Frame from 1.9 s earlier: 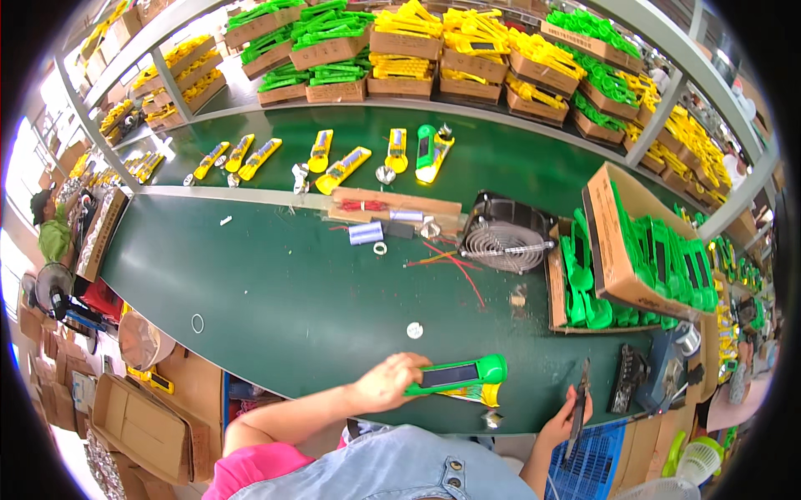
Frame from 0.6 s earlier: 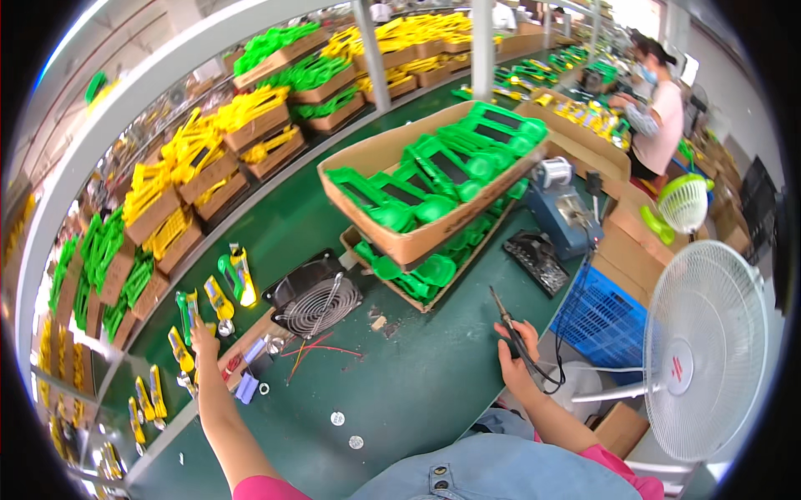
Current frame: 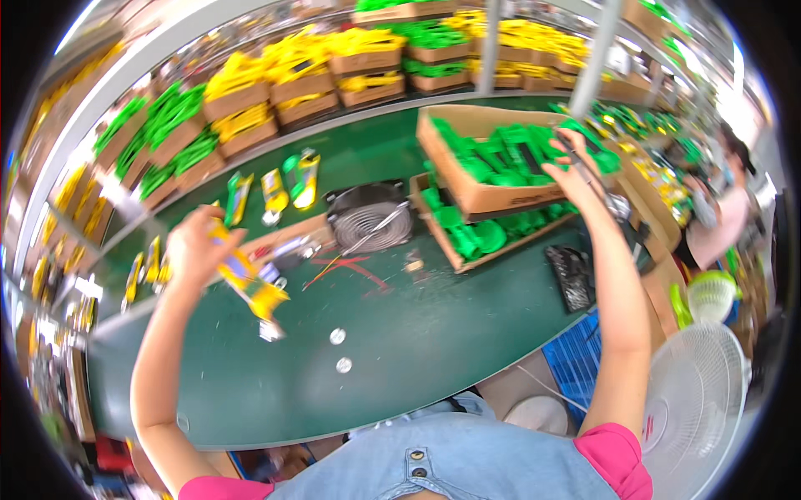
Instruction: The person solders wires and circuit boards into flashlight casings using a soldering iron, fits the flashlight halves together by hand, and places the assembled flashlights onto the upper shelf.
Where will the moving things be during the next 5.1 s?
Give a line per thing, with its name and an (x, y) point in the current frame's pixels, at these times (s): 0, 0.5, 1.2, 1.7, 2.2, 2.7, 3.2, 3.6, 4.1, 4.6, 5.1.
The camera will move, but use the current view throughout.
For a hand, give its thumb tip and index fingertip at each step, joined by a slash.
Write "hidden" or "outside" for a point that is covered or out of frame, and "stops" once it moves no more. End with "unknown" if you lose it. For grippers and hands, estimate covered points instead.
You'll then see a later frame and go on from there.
soldering iron: (588, 175) (588, 147) (466, 363) (461, 367) (456, 361) (462, 363) (473, 371) (470, 370) (470, 372) (450, 363) (488, 355)
yellow flashlight half with circuit board: (247, 278) (379, 386) stops
green flashlight half with solar panel: hidden hidden (421, 366) (413, 365) (413, 365) (413, 365) (413, 365) (413, 365) (417, 361) (397, 358) (400, 351)
left hand: (245, 235)/(226, 216) (336, 363)/(317, 359) (380, 356)/(382, 349) (383, 353)/(384, 352) (386, 358)/(387, 357) (383, 358)/(386, 359) (382, 356)/(383, 358) (382, 357)/(384, 357) (396, 391)/(402, 384) (408, 366)/(410, 364) (404, 364)/(407, 363)
right hand: (555, 167)/(569, 134) (572, 145)/(556, 117) (460, 364)/(457, 349) (459, 369)/(462, 357) (447, 360)/(448, 352) (456, 365)/(456, 353) (456, 393)/(465, 365) (457, 391)/(466, 363) (456, 390)/(467, 363) (442, 376)/(442, 348) (480, 357)/(481, 347)

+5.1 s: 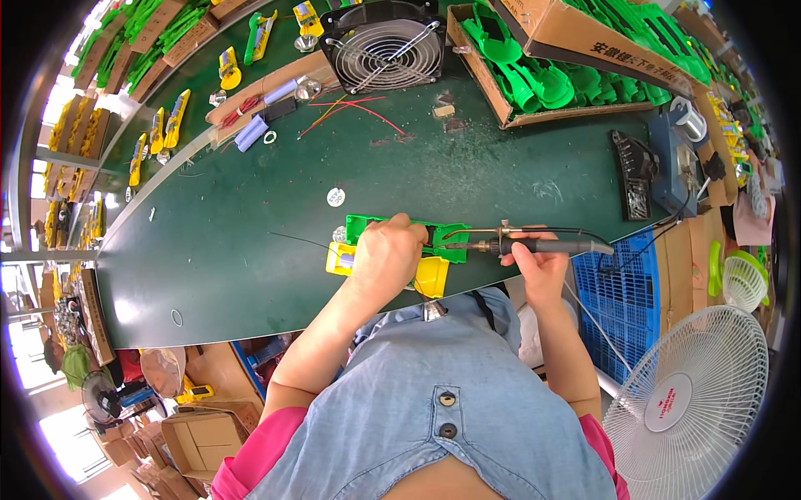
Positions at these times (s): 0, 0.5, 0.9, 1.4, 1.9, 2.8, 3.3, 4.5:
soldering iron: (526, 246) (515, 248) (517, 270) (465, 262) (480, 233) (507, 279) (510, 279) (513, 285)
yellow flashlight half with circuit board: (388, 267) (388, 267) (388, 267) (388, 267) (401, 253) stops
left hand: (417, 241)/(422, 240) (418, 240)/(422, 238) (417, 239)/(422, 238) (421, 242)/(422, 238) (419, 259)/(420, 250) (412, 256)/(407, 254) (411, 255)/(407, 252) (387, 271)/(394, 248)
right hand: (515, 247)/(518, 234) (502, 247)/(505, 236) (499, 279)/(511, 256) (436, 300)/(462, 244) (452, 272)/(472, 216) (493, 281)/(505, 264) (496, 279)/(507, 260) (496, 286)/(504, 270)

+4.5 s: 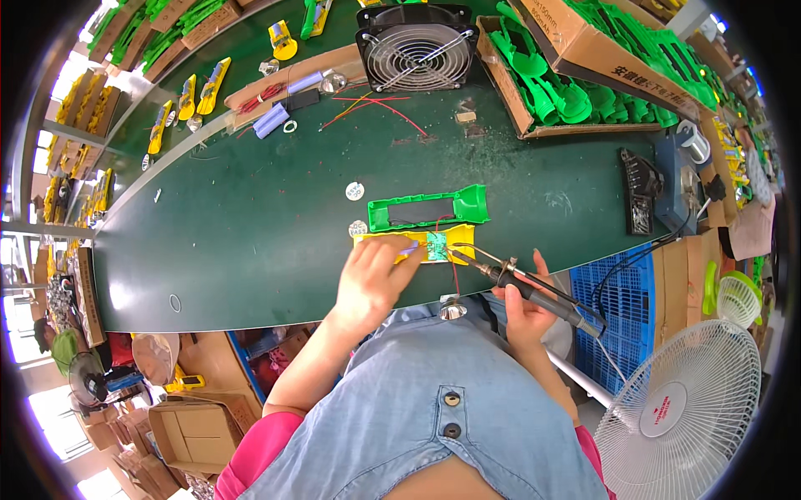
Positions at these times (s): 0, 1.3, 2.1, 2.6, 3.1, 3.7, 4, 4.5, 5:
soldering iron: (523, 289) (520, 291) (564, 269) (595, 255) (596, 253) (595, 258) (662, 252) (702, 91) (742, 140)
yellow flashlight half with circuit board: (417, 246) (417, 246) (417, 246) (422, 252) (273, 19) (291, 26) stops
green flashlight half with solar panel: (427, 210) (427, 210) (427, 210) (410, 235) (255, 21) (279, 24) stops
yellow flashlight half with circuit board: (213, 86) (213, 86) (213, 86) (213, 86) (231, 76) (238, 73) (228, 75) (297, 176) (407, 267)
right hand: (506, 289)/(515, 274) (500, 288)/(510, 275) (555, 267)/(566, 252) (590, 238)/(598, 227) (594, 240)/(604, 230) (591, 250)/(604, 242) (657, 237)/(671, 230) (671, 79)/(680, 51) (732, 137)/(737, 108)

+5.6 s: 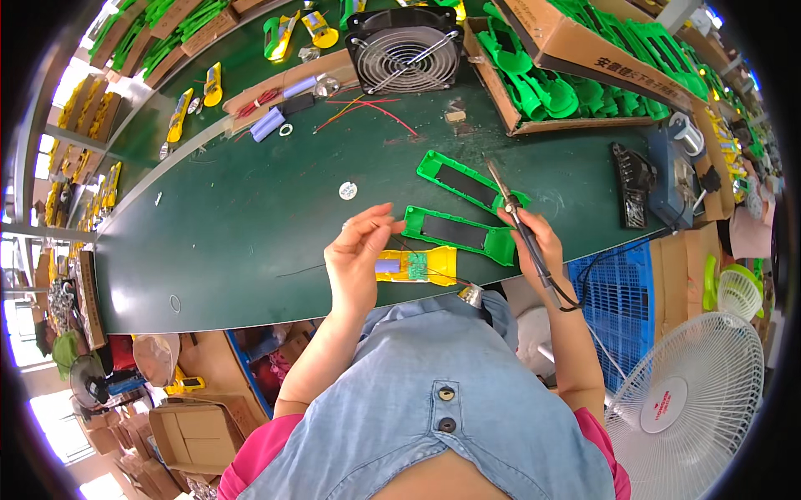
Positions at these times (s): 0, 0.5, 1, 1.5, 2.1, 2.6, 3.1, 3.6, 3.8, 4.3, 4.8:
soldering iron: (523, 231) (510, 248) (503, 237) (513, 243) (523, 259) (533, 260) (533, 263) (525, 220) (527, 227) (526, 224) (568, 229)
bundle of red and black wires: (257, 102) (257, 102) (257, 102) (257, 102) (257, 102) (257, 102) (259, 106) (424, 222) (448, 237) (452, 239) (228, 100)
left hand: (393, 230)/(397, 221) (414, 228)/(415, 227) (416, 230)/(415, 228) (412, 228)/(412, 229) (413, 225)/(415, 226) (298, 125)/(296, 124) (260, 110)/(255, 105) (434, 232)/(427, 222) (458, 248)/(453, 236) (458, 251)/(454, 243) (245, 106)/(238, 97)
right hand: (514, 233)/(519, 211) (503, 248)/(508, 236) (491, 234)/(492, 227) (503, 243)/(506, 231) (499, 271)/(519, 246) (507, 266)/(527, 241) (509, 271)/(533, 247) (489, 234)/(526, 198) (482, 243)/(523, 201) (487, 238)/(519, 201) (535, 234)/(568, 208)

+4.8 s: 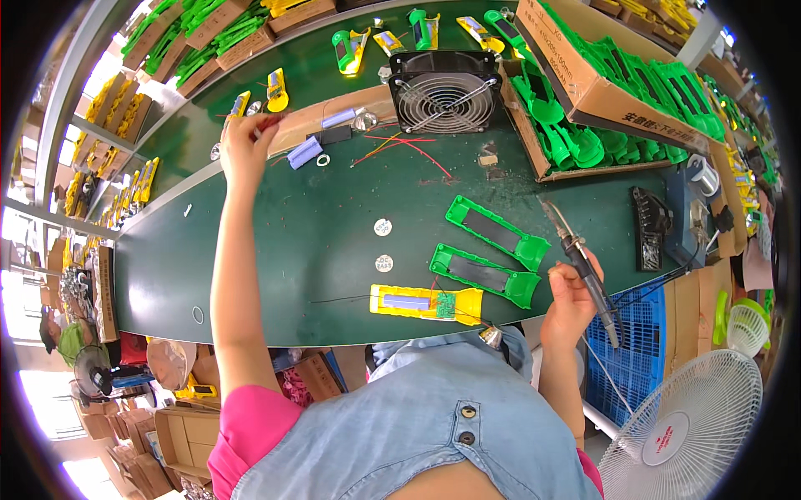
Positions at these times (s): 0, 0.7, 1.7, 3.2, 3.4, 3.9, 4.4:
soldering iron: (584, 270) (534, 285) (522, 329) (528, 330) (537, 327) (564, 317) (544, 295)
bundle of red and black wires: (265, 124) (294, 136) stops
left hand: (282, 132)/(275, 122) (483, 301)/(482, 292) (433, 294)/(431, 291) (434, 291)/(432, 289) (434, 291)/(432, 289) (409, 291)/(410, 275) (447, 288)/(450, 280)
right hand: (554, 274)/(586, 250) (504, 299)/(538, 270) (508, 329)/(518, 313) (517, 329)/(526, 315) (527, 328)/(533, 312) (551, 315)/(569, 298) (518, 304)/(544, 275)

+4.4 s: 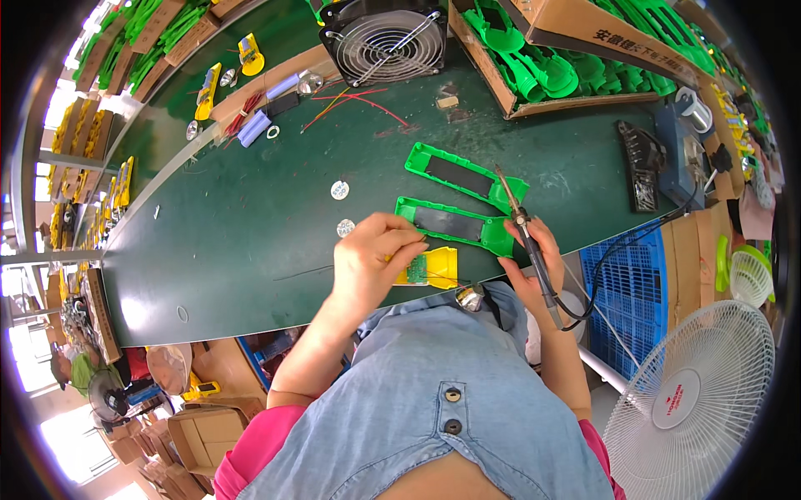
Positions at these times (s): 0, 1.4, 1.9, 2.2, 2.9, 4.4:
soldering iron: (531, 247) (533, 242) (541, 252) (508, 272) (478, 249) (514, 287)
green flashlight half with solar panel: (456, 225) (426, 238) stops
left hand: (419, 249)/(421, 239) (427, 231)/(430, 231) unknown
right hand: (502, 259)/(528, 225) (521, 241)/(525, 231) (526, 252)/(530, 239) (485, 285)/(509, 253) (457, 276)/(468, 224) (499, 286)/(511, 271)

